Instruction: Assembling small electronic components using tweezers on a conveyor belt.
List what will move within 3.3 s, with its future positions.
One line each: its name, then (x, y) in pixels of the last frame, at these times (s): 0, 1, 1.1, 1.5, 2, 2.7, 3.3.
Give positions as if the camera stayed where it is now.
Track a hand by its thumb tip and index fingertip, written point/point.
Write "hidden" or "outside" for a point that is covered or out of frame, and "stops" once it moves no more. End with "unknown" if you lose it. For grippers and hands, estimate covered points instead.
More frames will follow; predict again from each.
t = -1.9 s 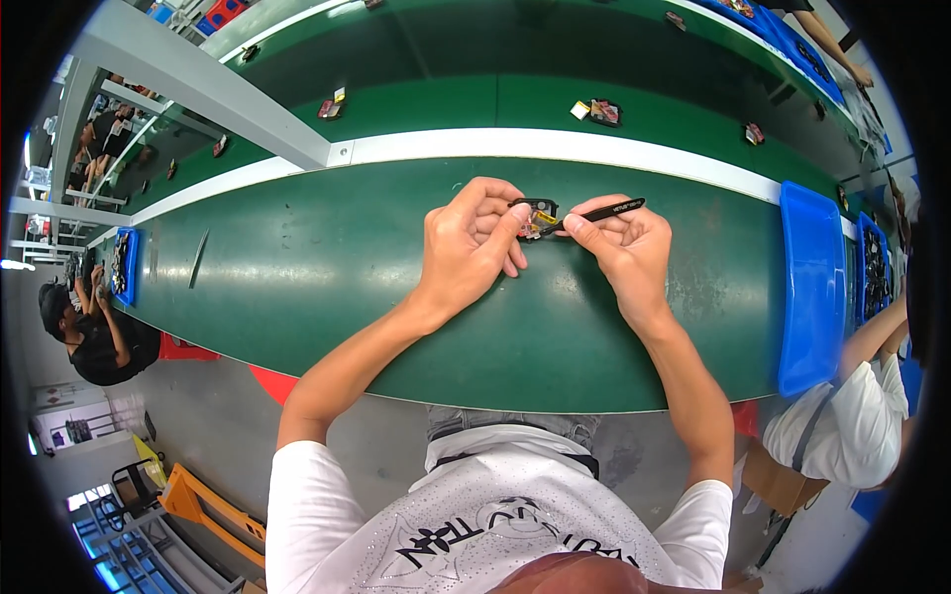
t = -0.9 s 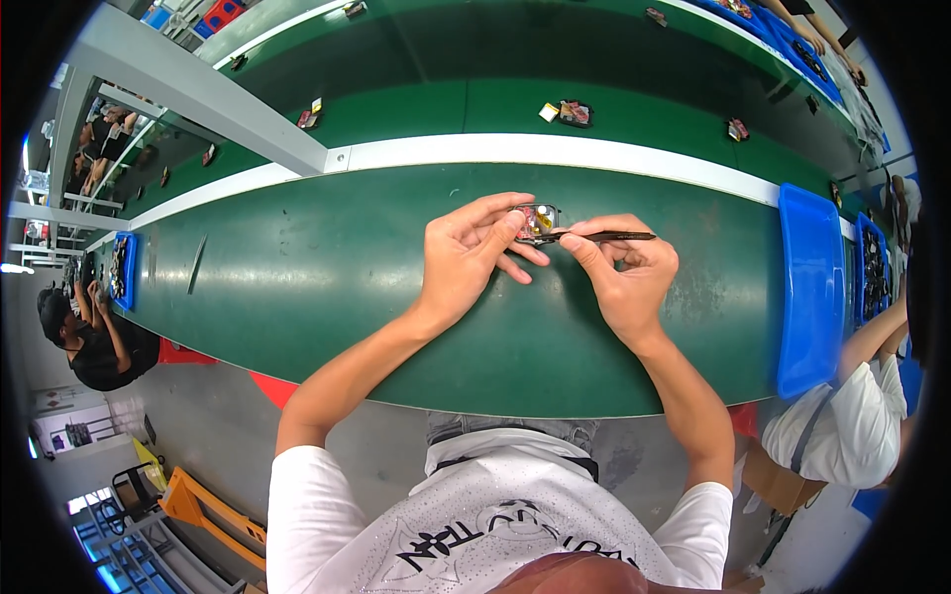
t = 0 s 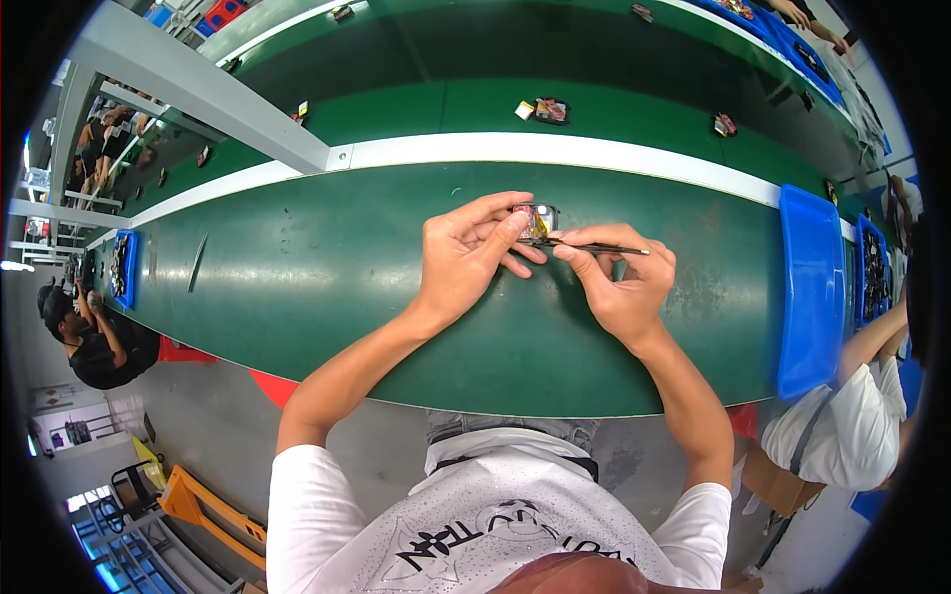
black tweezers: (591, 247) (614, 261) (619, 245) (636, 226) (642, 230) (670, 221) (673, 226)
small black electronic module with battery: (536, 223) (633, 237) (631, 217) (467, 78) (513, 73) stops
small black electronic module with battery: (550, 110) (550, 110) (550, 110) (550, 110) (535, 107) (609, 211) (631, 226)
left hand: (522, 217)/(529, 195) (559, 221)/(562, 210) (549, 201)/(546, 190) (420, 77)/(401, 70) (531, 113)/(533, 95) (582, 185)/(582, 188) (602, 216)/(596, 207)
right hand: (563, 246)/(571, 238) (589, 252)/(593, 251) (595, 245)/(602, 240) (610, 227)/(621, 213) (618, 230)/(630, 217) (645, 225)/(652, 212) (654, 228)/(659, 222)

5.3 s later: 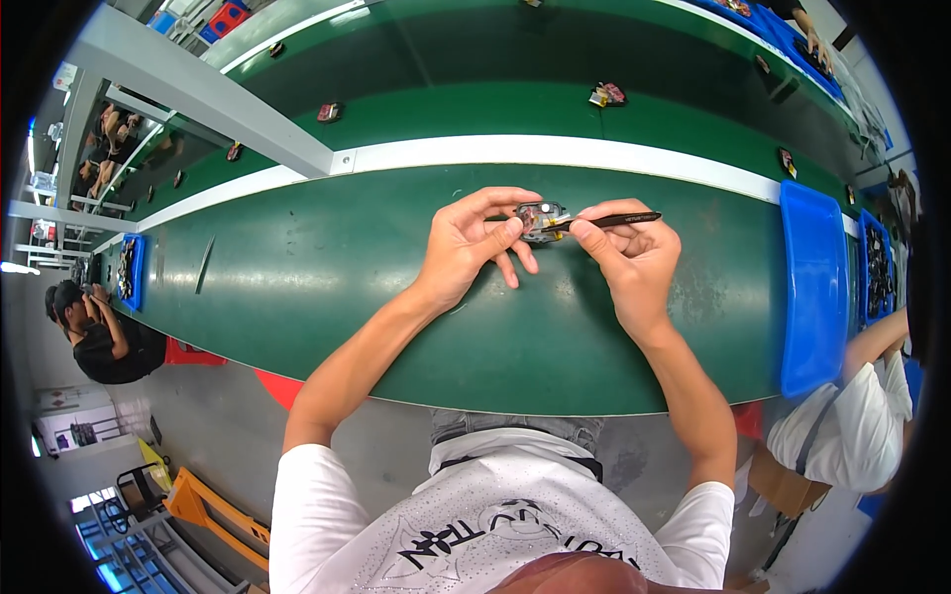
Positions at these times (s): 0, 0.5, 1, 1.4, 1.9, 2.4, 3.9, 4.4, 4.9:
black tweezers: (606, 221) (614, 222) (619, 236) (623, 241) (628, 242) (631, 239) (642, 245) (653, 243) (652, 256)
small black electronic module with battery: (541, 221) (554, 224) (569, 224) (582, 235) (589, 237) (593, 234) (623, 273) (621, 243) (634, 246)
left hand: (524, 221)/(536, 196) (534, 224)/(543, 196) (537, 220)/(550, 194) (543, 224)/(562, 204) (556, 227)/(568, 211) (553, 221)/(567, 209) (586, 247)/(599, 244) (573, 222)/(587, 215) (584, 226)/(597, 219)
right hand: (577, 224)/(586, 213) (591, 225)/(597, 213) (587, 236)/(594, 229) (589, 242)/(598, 235) (597, 245)/(604, 238) (602, 241)/(612, 232) (616, 256)/(623, 250) (625, 250)/(633, 237) (624, 256)/(632, 249)

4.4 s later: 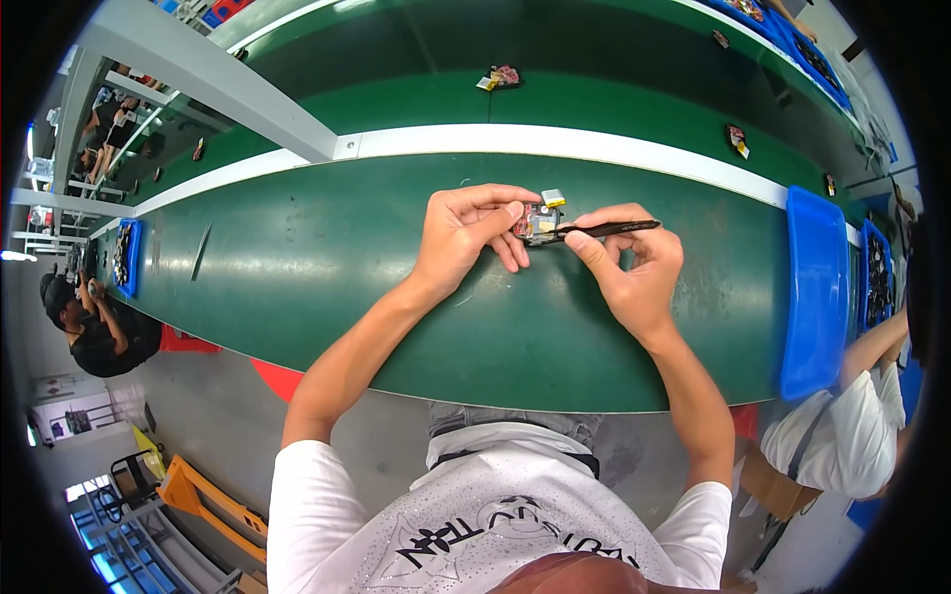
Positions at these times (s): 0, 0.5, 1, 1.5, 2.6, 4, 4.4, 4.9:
black tweezers: (603, 229) (602, 242) (610, 245) (608, 265) (618, 275) (659, 233) (666, 236) (691, 238)
small black electronic module with battery: (539, 223) (552, 226) (563, 226) (571, 227) (600, 231) (567, 84) stops
small black electronic module with battery: (502, 76) (502, 76) (502, 76) (502, 76) (502, 76) (432, 74) (420, 63) (590, 190)
left hand: (521, 207)/(538, 201) (532, 211)/(548, 205) (541, 215)/(556, 202) (554, 223)/(560, 206) (574, 224)/(569, 214) (429, 77)/(413, 105) (421, 67)/(406, 87) (555, 171)/(547, 172)
right hand: (573, 236)/(582, 222) (572, 241)/(580, 234) (579, 244)/(589, 236) (582, 254)/(587, 256) (600, 259)/(601, 263) (639, 234)/(649, 224) (646, 239)/(658, 229) (667, 241)/(674, 234)

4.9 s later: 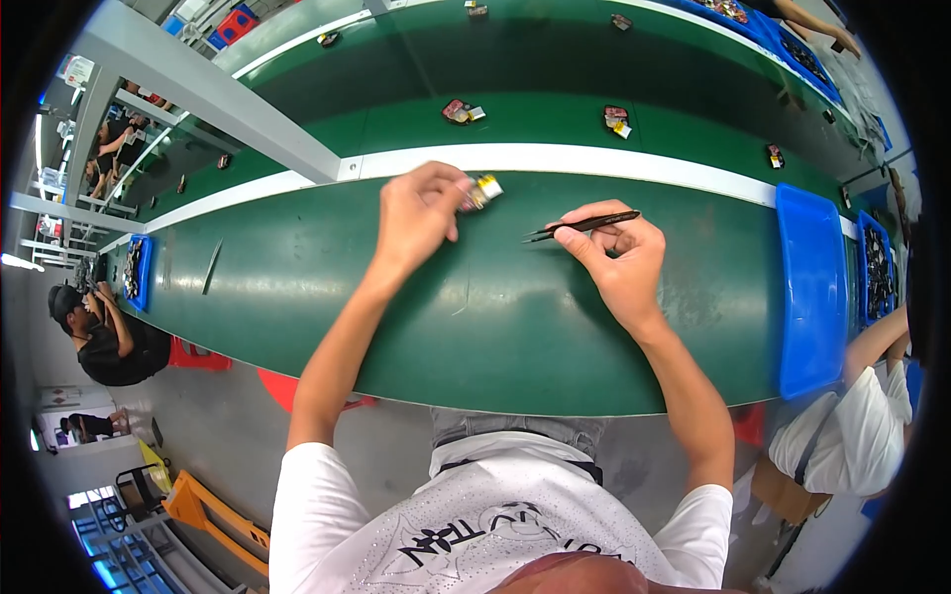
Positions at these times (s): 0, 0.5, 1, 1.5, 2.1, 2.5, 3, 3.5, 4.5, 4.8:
black tweezers: (585, 224) (589, 241) (604, 239) (628, 235) (636, 243) (649, 243) (679, 249) (691, 258) (719, 258) (721, 268)
small black electronic module with battery: (477, 193) (536, 236) (559, 241) (575, 245) (610, 258) (629, 260) (659, 258) (678, 257) (722, 259) (735, 263)
left hand: (466, 183)/(464, 185) (528, 229)/(525, 222) (544, 233)/(543, 225) (555, 230)/(556, 229) (581, 243)/(581, 236) (595, 244)/(594, 237) (611, 239)/(617, 234) (625, 242)/(629, 227) (651, 240)/(655, 227) (660, 241)/(663, 228)
right hand: (560, 230)/(568, 223) (566, 247)/(573, 236) (581, 247)/(589, 236) (606, 241)/(611, 232) (613, 252)/(618, 245) (626, 254)/(631, 248) (651, 254)/(657, 246) (663, 259)/(672, 253) (694, 261)/(703, 251) (694, 270)/(704, 261)

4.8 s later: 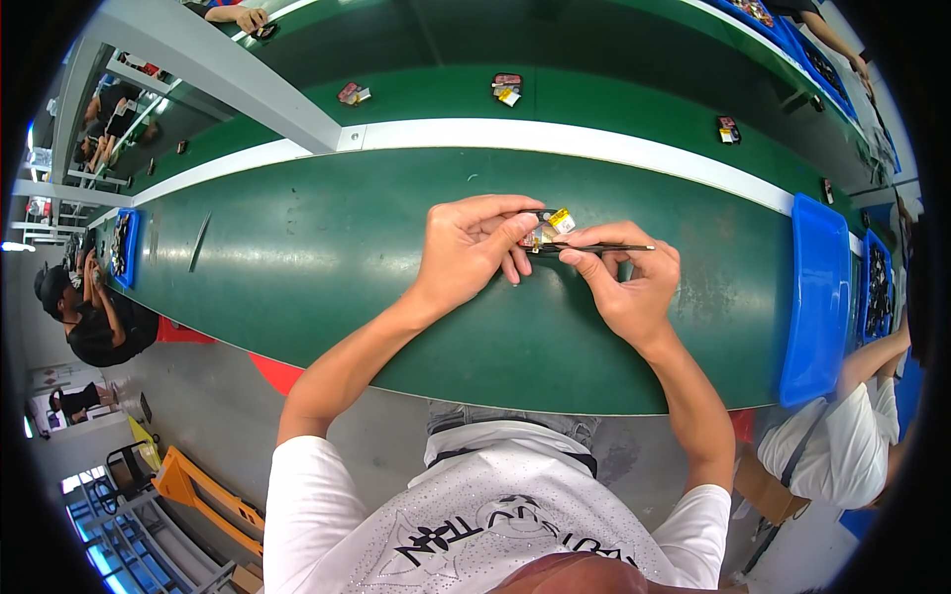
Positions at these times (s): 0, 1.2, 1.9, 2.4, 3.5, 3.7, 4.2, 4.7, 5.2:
black tweezers: (597, 248) (638, 264) (657, 232) (665, 237) (688, 248) (692, 248) (706, 251) (725, 260) (737, 279)
small black electronic module with battery: (541, 230) (616, 229) (618, 89) stops
small black electronic module with battery: (507, 88) (507, 88) (486, 91) (472, 94) (642, 246) (650, 246) (670, 247) (687, 258) (704, 269)
left hand: (528, 218)/(539, 206) (588, 221)/(584, 209) (532, 54)/(515, 42) (463, 81)/(450, 80) (621, 241)/(617, 228) (627, 240)/(623, 227) (640, 246)/(637, 223) (660, 248)/(660, 231) (677, 255)/(678, 237)
right hand: (565, 249)/(575, 239) (614, 250)/(621, 253) (640, 227)/(651, 221) (642, 236)/(656, 231) (666, 251)/(671, 246) (672, 251)/(676, 243) (691, 253)/(688, 246) (705, 262)/(706, 250) (710, 278)/(718, 273)

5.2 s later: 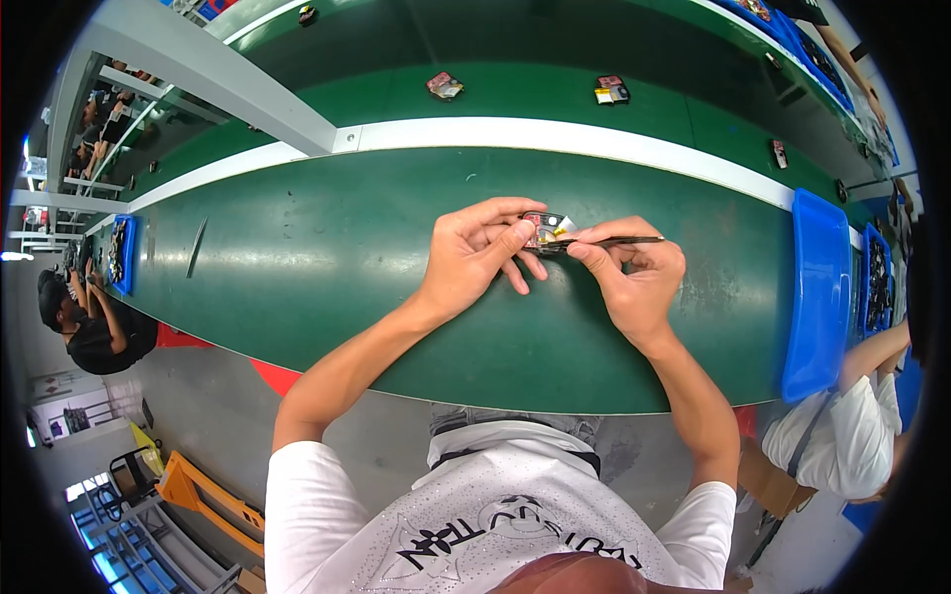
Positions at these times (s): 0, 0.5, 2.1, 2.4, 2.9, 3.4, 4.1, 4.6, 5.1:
black tweezers: (606, 242) (621, 247) (659, 264) (679, 242) (679, 252) (682, 245) (680, 258) (690, 254) (696, 254)
small black electronic module with battery: (545, 232) (571, 236) (662, 223) (536, 68) (553, 78) stops
small black electronic module with battery: (611, 89) (611, 89) (611, 89) (611, 89) (590, 94) (607, 197) (641, 246) (655, 256) (662, 258)
left hand: (527, 222)/(542, 207) (547, 231)/(558, 209) (586, 188)/(581, 179) (482, 61)/(464, 57) (574, 74)/(575, 67) (570, 172)/(568, 166) (620, 238)/(613, 225) (636, 247)/(630, 232) (641, 250)/(636, 236)
right hand: (573, 244)/(580, 237) (588, 250)/(596, 241) (639, 256)/(647, 256) (657, 239)/(672, 232) (659, 249)/(676, 243) (660, 251)/(666, 238) (661, 259)/(670, 248) (674, 256)/(676, 247) (682, 259)/(679, 252)

